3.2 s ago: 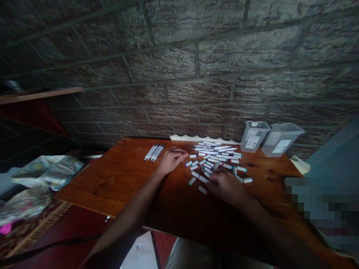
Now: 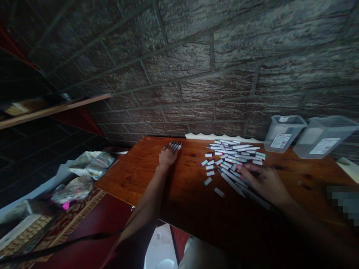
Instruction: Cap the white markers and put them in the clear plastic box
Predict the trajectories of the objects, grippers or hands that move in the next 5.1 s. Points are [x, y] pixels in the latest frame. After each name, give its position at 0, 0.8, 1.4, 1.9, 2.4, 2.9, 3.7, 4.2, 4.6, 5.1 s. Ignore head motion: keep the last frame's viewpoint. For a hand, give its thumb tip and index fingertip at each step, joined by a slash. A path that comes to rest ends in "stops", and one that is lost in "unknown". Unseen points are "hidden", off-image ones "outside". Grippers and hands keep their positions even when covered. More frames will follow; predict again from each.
left hand: [179, 149]/[174, 147] [173, 149]/[172, 150] [170, 147]/[169, 148] [174, 147]/[172, 147] [180, 151]/[175, 148] [177, 151]/[173, 147] [164, 149]/[164, 150] [166, 149]/[166, 148] unknown

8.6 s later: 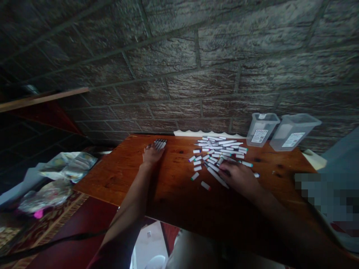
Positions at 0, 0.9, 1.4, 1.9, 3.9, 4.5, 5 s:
white marker: [218, 170] [208, 158] [170, 148] [165, 146] stops
left hand: [163, 149]/[156, 143] [208, 155]/[209, 156] [173, 148]/[170, 150] [166, 149]/[163, 149] [158, 144]/[156, 143] [168, 149]/[157, 141] [164, 146]/[153, 147]
right hand: [220, 170]/[220, 172] [211, 159]/[208, 158] [219, 162]/[217, 165] [221, 162]/[220, 166] [221, 164]/[221, 167] stops

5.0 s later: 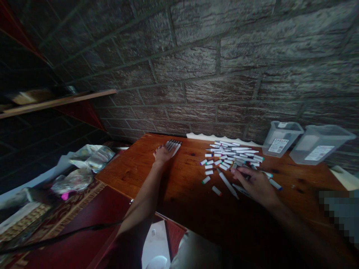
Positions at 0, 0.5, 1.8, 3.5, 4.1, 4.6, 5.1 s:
white marker: [228, 185] [228, 185] [227, 181] [184, 151] [181, 146] [180, 147] [178, 146]
left hand: [176, 147]/[166, 147] [177, 147]/[168, 146] [179, 149]/[172, 141] [182, 150]/[180, 151] [177, 149]/[177, 149] [180, 148]/[164, 141] [180, 149]/[165, 143]
right hand: [234, 171]/[232, 173] [234, 171]/[232, 174] [226, 181]/[225, 177] [234, 168]/[232, 171] stops

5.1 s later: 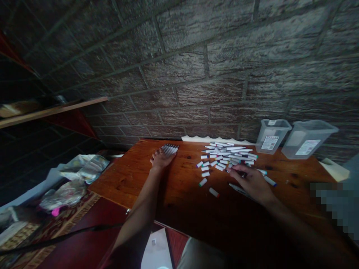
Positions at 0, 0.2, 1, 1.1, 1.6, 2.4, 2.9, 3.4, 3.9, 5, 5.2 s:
white marker: hidden hidden hidden hidden hidden hidden [242, 177] [240, 176] [234, 169] [183, 153] [177, 151]
left hand: [176, 153]/[161, 149] [175, 153]/[161, 149] [174, 152]/[161, 149] [174, 152]/[161, 149] [174, 151]/[161, 148] [173, 151]/[162, 149] [177, 147]/[171, 144] [191, 152]/[191, 156] [215, 168]/[217, 160] [185, 149]/[184, 149] [180, 152]/[179, 152]
right hand: [230, 170]/[228, 172] [230, 170]/[228, 173] [230, 171]/[227, 173] [230, 171]/[228, 173] [229, 171]/[228, 174] [229, 171]/[228, 173] [243, 165]/[241, 164] [241, 176]/[241, 178] [234, 163]/[236, 161] [230, 170]/[226, 167] [230, 170]/[226, 170]

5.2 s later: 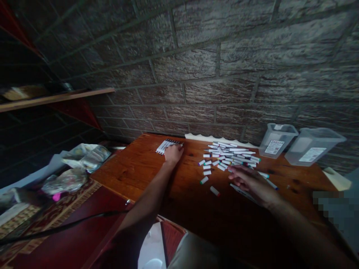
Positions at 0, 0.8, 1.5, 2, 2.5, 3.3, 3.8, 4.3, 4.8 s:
left hand: [182, 148]/[181, 149] [179, 149]/[176, 150] [176, 150]/[174, 150] [160, 145]/[160, 146] [161, 145]/[161, 147] [177, 148]/[175, 147] [175, 148]/[174, 148] [166, 141]/[159, 140] [157, 142]/[156, 146]
right hand: [232, 170]/[228, 169] [234, 168]/[231, 170] [234, 168]/[232, 170] [235, 168]/[232, 170] [234, 169]/[231, 170] [235, 168]/[232, 170] [239, 166]/[236, 168] [250, 171]/[250, 172] [243, 197]/[247, 197]

